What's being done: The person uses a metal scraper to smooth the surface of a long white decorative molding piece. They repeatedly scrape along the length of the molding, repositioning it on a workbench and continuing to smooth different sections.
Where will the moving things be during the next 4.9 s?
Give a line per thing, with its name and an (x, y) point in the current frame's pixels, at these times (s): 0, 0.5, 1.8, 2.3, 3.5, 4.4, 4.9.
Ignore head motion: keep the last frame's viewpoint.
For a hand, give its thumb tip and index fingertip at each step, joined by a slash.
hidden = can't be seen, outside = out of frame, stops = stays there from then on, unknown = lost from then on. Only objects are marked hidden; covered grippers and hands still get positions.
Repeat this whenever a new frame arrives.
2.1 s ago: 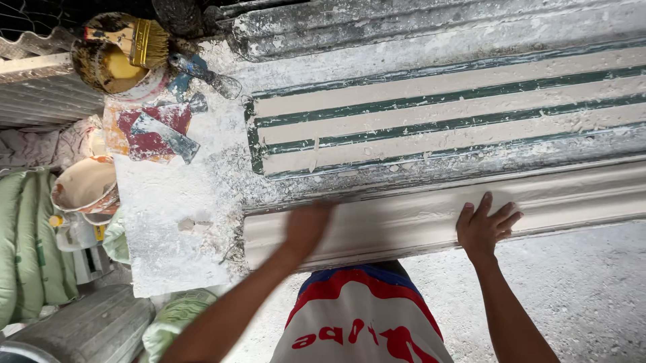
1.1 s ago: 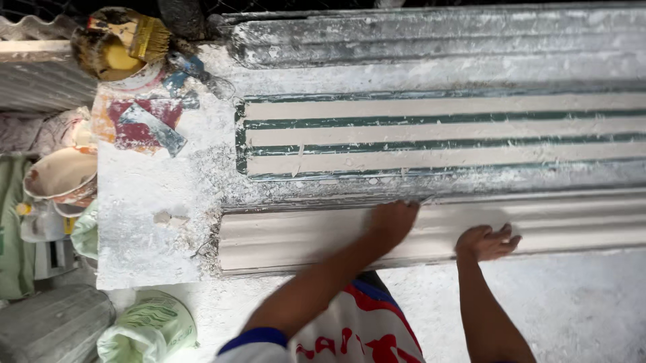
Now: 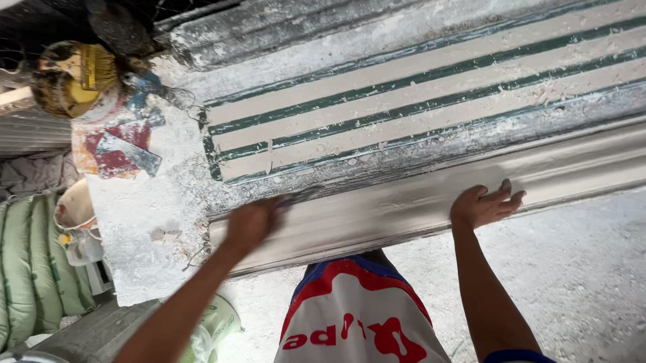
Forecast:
small metal scraper: (293, 199) (386, 185) (448, 178) (457, 175) (447, 181) (491, 189) (490, 195)
left hand: (283, 208)/(286, 196) (359, 206)/(376, 187) (422, 191)/(430, 181) (444, 185)/(438, 179) (430, 195)/(425, 183) (460, 203)/(471, 188) (463, 202)/(472, 189)
right hand: (486, 189)/(506, 184) (478, 192)/(497, 184) (589, 167)/(619, 165) (587, 173)/(605, 167) (606, 185)/(628, 177) (609, 191)/(630, 180) (601, 194)/(623, 183)

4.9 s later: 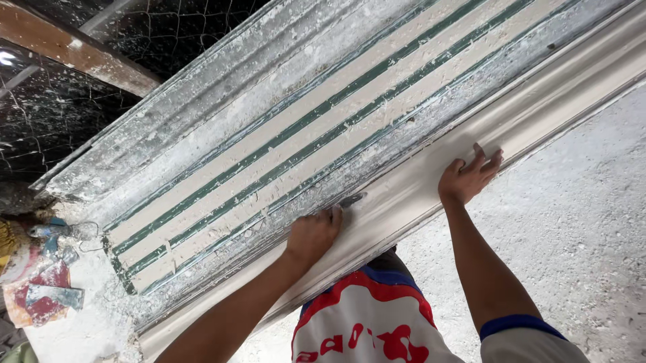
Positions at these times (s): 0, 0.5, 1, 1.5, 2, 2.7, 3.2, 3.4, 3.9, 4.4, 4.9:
small metal scraper: (348, 202) (305, 204) (320, 181) (317, 177) (338, 187) (352, 186) (336, 196) (350, 188) (340, 194) (332, 207) (351, 197)
left hand: (326, 218)/(331, 203) (294, 224)/(288, 212) (309, 184)/(308, 171) (303, 185)/(300, 182) (332, 201)/(330, 185) (339, 207)/(344, 190) (322, 217)/(332, 196) (338, 209)/(342, 190) (327, 213)/(332, 197) (327, 220)/(327, 204) (333, 218)/(335, 204)
right hand: (463, 159)/(476, 143) (465, 158)/(476, 140) (464, 160)/(478, 142) (464, 156)/(483, 139) (423, 154)/(418, 137) (404, 152)/(405, 144) (400, 145)/(402, 141) (400, 145)/(402, 141) (457, 119)/(454, 109) (512, 130)/(528, 115) (513, 131)/(545, 122)

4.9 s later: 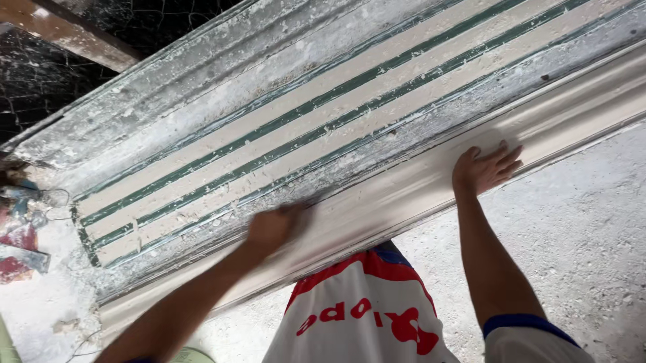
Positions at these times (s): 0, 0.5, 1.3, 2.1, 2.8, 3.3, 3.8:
small metal scraper: (312, 201) (318, 199) (325, 194) (363, 175) (344, 183) (368, 179) (399, 169)
left hand: (290, 220)/(295, 206) (291, 215)/(303, 192) (300, 202)/(310, 188) (334, 192)/(338, 189) (320, 209)/(327, 192) (351, 197)/(358, 182) (380, 183)/(393, 169)

